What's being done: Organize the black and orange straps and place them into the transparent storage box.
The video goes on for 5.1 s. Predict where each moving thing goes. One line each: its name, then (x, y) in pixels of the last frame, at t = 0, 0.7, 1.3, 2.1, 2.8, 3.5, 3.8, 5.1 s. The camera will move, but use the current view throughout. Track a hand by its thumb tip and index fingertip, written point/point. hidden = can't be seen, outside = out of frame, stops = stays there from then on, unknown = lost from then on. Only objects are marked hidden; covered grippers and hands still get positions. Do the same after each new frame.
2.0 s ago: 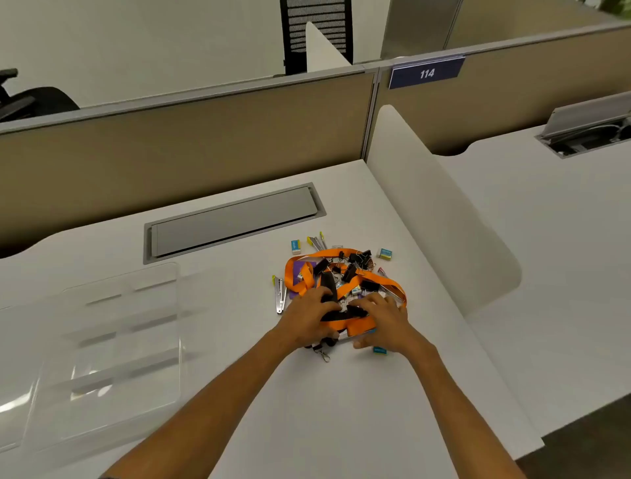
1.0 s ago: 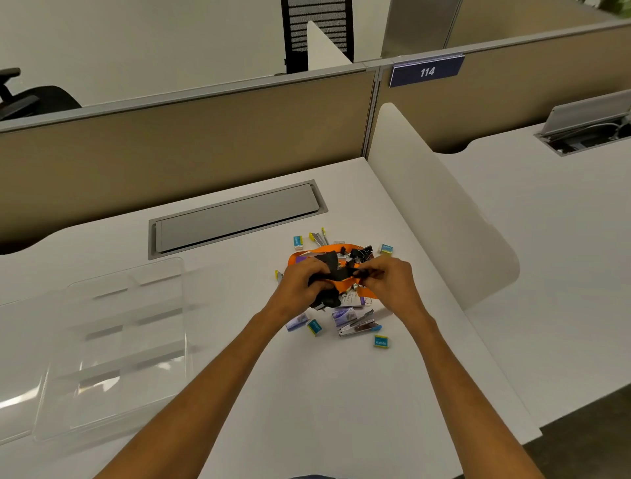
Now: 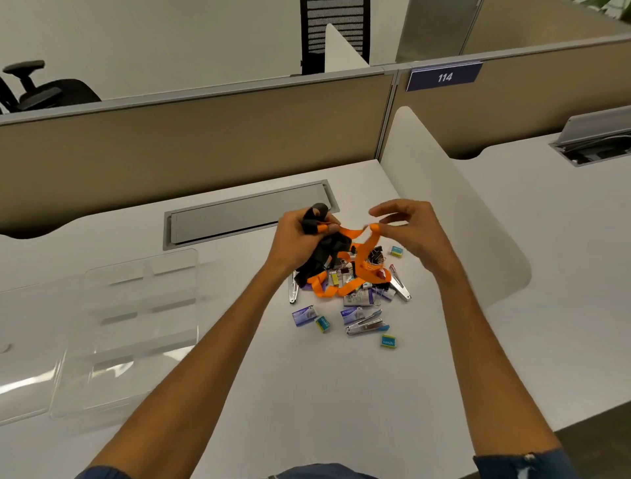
bundle of black and orange straps: (325, 249) (296, 228) (298, 176) (280, 185) (281, 185) (287, 176) (267, 181) outside
left hand: (332, 225)/(334, 222) (299, 199)/(303, 195) (304, 142)/(305, 135) (284, 150)/(283, 145) (287, 148)/(286, 143) (300, 137)/(299, 121) (277, 134)/(277, 130) outside
right hand: (370, 224)/(371, 211) (346, 286)/(349, 245) (309, 275)/(321, 252) (347, 233)/(352, 226) (374, 158)/(380, 145) (287, 98)/(283, 93) (253, 101)/(243, 91) (44, 354)/(69, 273)

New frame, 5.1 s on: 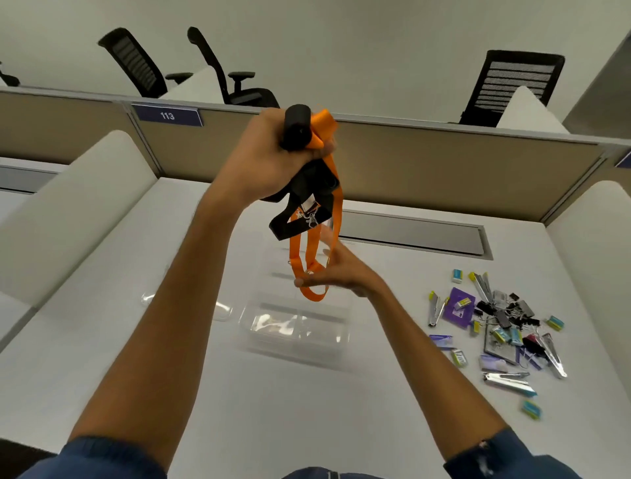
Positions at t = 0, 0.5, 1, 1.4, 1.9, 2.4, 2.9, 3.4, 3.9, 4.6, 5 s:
bundle of black and orange straps: (312, 198) (284, 230) (266, 288) (269, 303) (275, 318) (274, 320) (269, 318) (277, 318) (277, 320) (274, 320) (269, 321)
left hand: (325, 144)/(315, 149) (287, 193)/(287, 196) (266, 257)/(265, 259) (267, 278)/(267, 280) (273, 320)/(279, 318) (264, 324)/(276, 318) (262, 293)/(275, 284) (265, 325)/(273, 319) (272, 325)/(272, 320) (269, 311)/(273, 316) (255, 303)/(260, 302)
right hand: (292, 279)/(309, 229) (273, 289)/(275, 286) (265, 318)/(272, 308) (281, 320)/(284, 303) (296, 310)/(298, 305) (282, 311)/(281, 308) (265, 312)/(282, 301) (280, 313)/(282, 318) (287, 316)/(286, 318) (276, 320)/(276, 315) (281, 322)/(280, 318)

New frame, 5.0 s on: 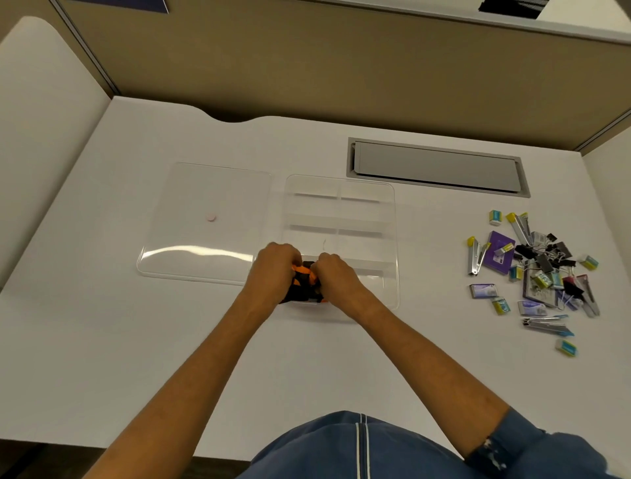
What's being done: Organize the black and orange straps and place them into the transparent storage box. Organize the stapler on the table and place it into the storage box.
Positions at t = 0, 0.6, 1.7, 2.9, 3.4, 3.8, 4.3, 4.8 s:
yellow-tipped metal stapler: (476, 257) (476, 257) (476, 257) (476, 257) (482, 249) (481, 247) (482, 247) (383, 268)
blue-tipped metal stapler: (547, 325) (547, 325) (547, 325) (547, 325) (540, 322) (538, 323) (567, 316) (467, 277)
left hand: (290, 268)/(295, 266) (294, 282)/(295, 275) (304, 284)/(303, 282) (485, 273)/(478, 256) (496, 263)/(470, 246) (488, 261)/(471, 249) (484, 257)/(476, 255) (378, 276)/(378, 265)
right hand: (320, 284)/(316, 279) (309, 293)/(313, 286) (311, 292)/(314, 284) (502, 302)/(505, 293) (561, 332)/(567, 313) (558, 334)/(556, 316) (580, 326)/(573, 313) (473, 290)/(473, 265)

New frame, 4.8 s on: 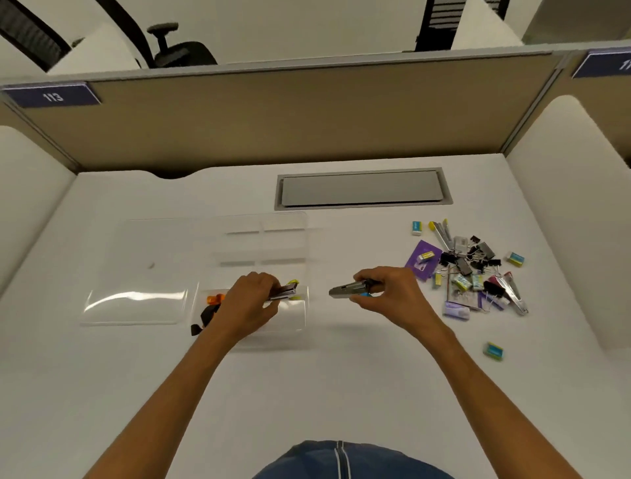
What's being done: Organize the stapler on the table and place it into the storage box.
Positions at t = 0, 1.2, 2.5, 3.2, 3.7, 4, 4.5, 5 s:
blue-tipped metal stapler: (352, 289) (278, 307) (285, 323) stops
yellow-tipped metal stapler: (442, 235) (442, 235) (442, 235) (442, 235) (445, 239) (437, 237) (436, 233) (420, 227)
pink-tipped metal stapler: (513, 293) (513, 293) (513, 293) (513, 293) (504, 282) (504, 281) (504, 283) (495, 259)
left hand: (276, 300)/(278, 289) (240, 288)/(246, 287) (314, 271)/(320, 264) (449, 278)/(457, 268) (440, 236)/(458, 228) (430, 236)/(452, 228) (430, 230)/(441, 221) (409, 232)/(414, 220)
right hand: (352, 302)/(353, 278) (276, 324)/(280, 305) (404, 281)/(408, 275) (517, 309)/(525, 293) (508, 285)/(519, 276) (496, 281)/(513, 282) (511, 289)/(517, 285) (488, 266)/(494, 250)

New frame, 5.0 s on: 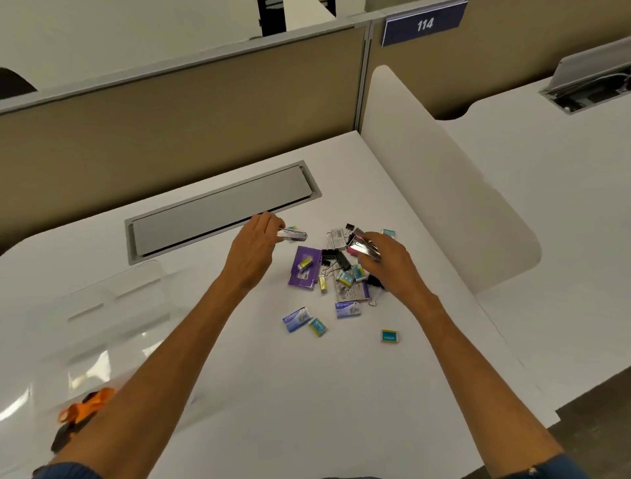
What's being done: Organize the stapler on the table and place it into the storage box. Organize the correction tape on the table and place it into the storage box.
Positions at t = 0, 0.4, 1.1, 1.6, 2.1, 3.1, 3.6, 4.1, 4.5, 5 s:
yellow-tipped metal stapler: (291, 234) (182, 317) (173, 361) (152, 371) stops
pink-tipped metal stapler: (363, 247) (271, 293) (199, 356) (139, 396) (146, 403) (158, 402) stops
small blue-purple box: (297, 318) (297, 318) (297, 318) (297, 318) (297, 318) (294, 319) (297, 319) (283, 310) (209, 311) (125, 338)
small blue-purple box: (347, 309) (347, 309) (347, 309) (347, 309) (347, 309) (346, 308) (345, 307) (342, 306) (275, 303) (165, 333)
left hand: (273, 248)/(275, 234) (157, 340)/(158, 325) (155, 401)/(145, 385) (73, 390)/(72, 378) (92, 388)/(86, 374) (281, 333)/(297, 301) (290, 329)/(308, 308) (276, 323)/(286, 298) (206, 332)/(209, 302) (121, 359)/(117, 328)
right hand: (356, 258)/(358, 239) (261, 306)/(256, 286) (192, 372)/(185, 347) (139, 399)/(137, 382) (148, 397)/(146, 378) (337, 325)/(341, 300) (328, 313)/(357, 303) (328, 310)/(350, 306) (259, 318)/(275, 315) (140, 360)/(152, 326)

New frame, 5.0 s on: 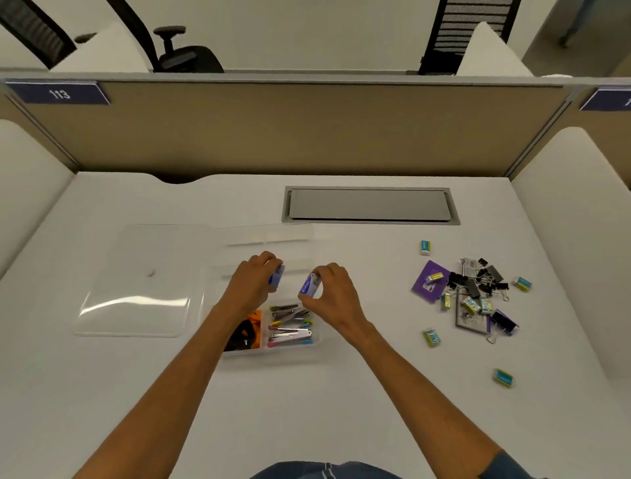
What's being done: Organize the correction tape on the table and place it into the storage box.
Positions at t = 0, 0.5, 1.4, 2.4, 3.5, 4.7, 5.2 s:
small blue-purple box: (311, 284) (296, 282) stops
small teal and yellow box: (432, 338) (432, 338) (432, 338) (432, 338) (432, 338) (431, 336) (433, 312)
small teal and yellow box: (503, 377) (503, 377) (503, 377) (503, 377) (503, 377) (504, 378) (482, 345)
small teal and yellow box: (435, 277) (435, 277) (435, 277) hidden hidden hidden (423, 327)
small teal and yellow box: (447, 301) (447, 301) (447, 301) (447, 301) hidden hidden (429, 330)
pair of small teal and yellow boxes: (477, 306) (477, 306) (477, 306) (470, 303) (502, 326) (522, 387) (480, 353)
left hand: (275, 289)/(279, 265) (286, 294)/(279, 272) (369, 275)/(369, 262) (445, 286)/(450, 265) (450, 306)/(453, 296) (438, 352)/(434, 333) (429, 298)/(438, 305)
right hand: (298, 295)/(311, 274) (287, 288)/(292, 271) (378, 283)/(382, 272) (463, 302)/(478, 291) (508, 320)/(509, 317) (498, 385)/(510, 376) (485, 333)/(471, 329)

